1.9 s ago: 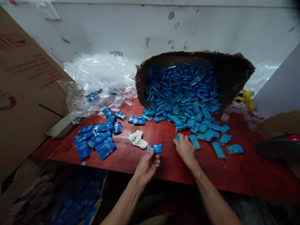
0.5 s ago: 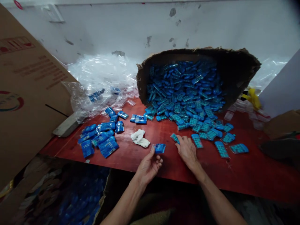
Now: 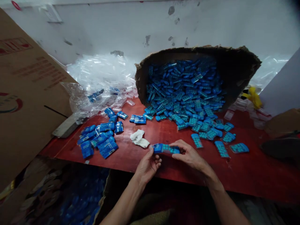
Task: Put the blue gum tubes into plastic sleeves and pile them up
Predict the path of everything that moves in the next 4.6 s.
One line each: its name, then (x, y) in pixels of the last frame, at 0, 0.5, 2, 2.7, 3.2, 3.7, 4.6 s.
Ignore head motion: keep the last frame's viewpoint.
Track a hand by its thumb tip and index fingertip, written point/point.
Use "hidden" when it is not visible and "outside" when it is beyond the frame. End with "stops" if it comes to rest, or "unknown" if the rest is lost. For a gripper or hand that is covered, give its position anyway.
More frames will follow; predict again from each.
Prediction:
blue gum tube: (171, 149) (171, 151) (161, 152) (162, 156) (161, 155) stops
blue plastic sleeve: (158, 148) (158, 149) (157, 149) (160, 154) (159, 154) stops
left hand: (154, 148)/(156, 153) (153, 149)/(155, 152) (160, 152)/(165, 153) (162, 158)/(168, 157) stops
right hand: (173, 156)/(169, 148) (174, 156)/(169, 148) (164, 156)/(161, 146) (166, 168)/(162, 144) (164, 163)/(160, 150) (163, 168)/(160, 149) (162, 164)/(160, 152)

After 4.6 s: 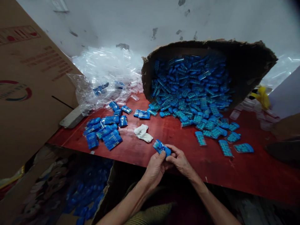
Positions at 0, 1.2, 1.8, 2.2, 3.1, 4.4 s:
blue gum tube: (163, 149) (116, 127) stops
blue plastic sleeve: (161, 148) (116, 127) stops
white cloth: (143, 133) (140, 131) (147, 126) (147, 130) stops
stack of blue plastic sleeves: (144, 115) (144, 115) (144, 115) (144, 115) (143, 114) (151, 126)
left hand: (166, 151)/(171, 152) (127, 133)/(121, 127) (145, 130)/(148, 128) (145, 132)/(149, 129) (150, 137)/(150, 129) (147, 124)/(146, 124)
right hand: (166, 158)/(163, 147) (143, 139)/(141, 133) (151, 130)/(146, 126) (150, 127)/(148, 123) (151, 116)/(147, 114) (155, 121)/(153, 122)

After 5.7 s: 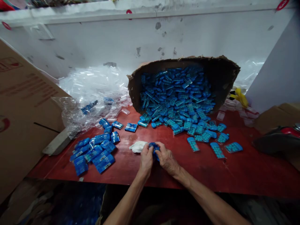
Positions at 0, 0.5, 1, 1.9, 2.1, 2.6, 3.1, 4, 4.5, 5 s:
stack of blue plastic sleeves: (154, 149) (156, 139) (157, 142) stops
blue gum tube: (193, 144) (193, 144) (193, 144) (193, 144) (193, 144) (194, 140) (174, 148) (171, 154) (167, 159) (164, 159)
left hand: (155, 147)/(154, 149) (154, 141)/(152, 137) (147, 143)/(146, 141) (156, 152)/(156, 154) (157, 151)/(157, 153) (154, 153)/(155, 160) (155, 154)/(157, 159) (153, 155)/(155, 159) (153, 154)/(154, 155) (155, 155)/(153, 154)
right hand: (159, 150)/(156, 143) (160, 139)/(159, 138) (160, 146)/(160, 144) (159, 151)/(158, 154) (160, 151)/(160, 156) (188, 144)/(192, 139) (177, 146)/(176, 138) (170, 158)/(175, 147) (168, 162)/(171, 154) unknown

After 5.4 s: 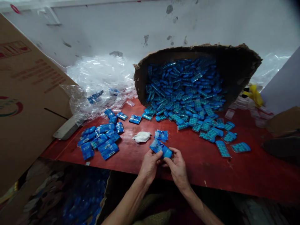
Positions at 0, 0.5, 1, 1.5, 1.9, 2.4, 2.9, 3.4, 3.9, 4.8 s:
blue plastic sleeve: (158, 148) (159, 151) (160, 154) (159, 153) (132, 148) (99, 141) stops
blue gum tube: (164, 151) (162, 152) (162, 156) (162, 155) (132, 148) (99, 141) stops
left hand: (163, 150)/(162, 148) (160, 150)/(165, 151) (163, 153)/(167, 154) (162, 155)/(167, 155) (97, 136)/(105, 133) (144, 149)/(144, 148) (141, 138)/(141, 132) (138, 134)/(138, 135) (146, 147)/(148, 142) unknown
right hand: (165, 158)/(169, 150) (167, 159)/(167, 139) (167, 164)/(165, 141) (166, 163)/(162, 143) (155, 147)/(152, 142) (149, 139)/(149, 138) (145, 137)/(145, 133) (147, 132)/(148, 133) (164, 139)/(163, 138) (167, 139)/(166, 135)

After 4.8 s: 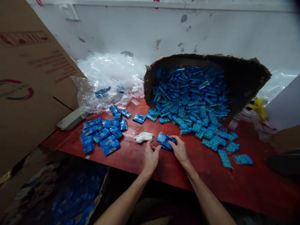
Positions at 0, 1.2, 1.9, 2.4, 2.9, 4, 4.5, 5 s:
blue plastic sleeve: hidden (166, 156) (164, 157) (162, 158) (160, 154) (165, 158) (107, 144) (107, 144)
blue gum tube: (225, 159) (224, 154) (179, 158) (176, 159) (174, 158) (167, 160) (107, 144) (107, 144)
right hand: (170, 142)/(169, 138) (216, 152)/(223, 148) (184, 158)/(186, 150) (178, 163)/(183, 154) (174, 164)/(181, 155) (169, 167)/(167, 152) (157, 145)/(154, 139) (154, 139)/(153, 137)

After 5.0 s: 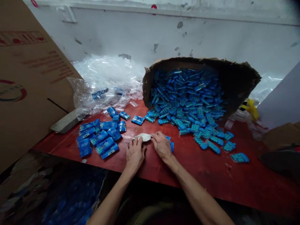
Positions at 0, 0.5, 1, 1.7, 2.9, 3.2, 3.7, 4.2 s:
stack of blue plastic sleeves: (170, 144) (167, 141) (165, 140) stops
blue plastic sleeve: hidden hidden (158, 149) (161, 155) stops
blue gum tube: hidden hidden (186, 131) (185, 132) (181, 141) (177, 145) (173, 153) (173, 159)
left hand: (145, 146)/(144, 137) (164, 153)/(161, 150) (164, 151)/(163, 157) (158, 152)/(158, 157) (155, 152)/(157, 160) stops
right hand: (154, 139)/(153, 137) (170, 145)/(171, 145) (165, 148)/(165, 153) (185, 134)/(185, 130) (179, 149)/(178, 139) (179, 148)/(177, 142) (175, 157)/(172, 147) (175, 164)/(171, 153)

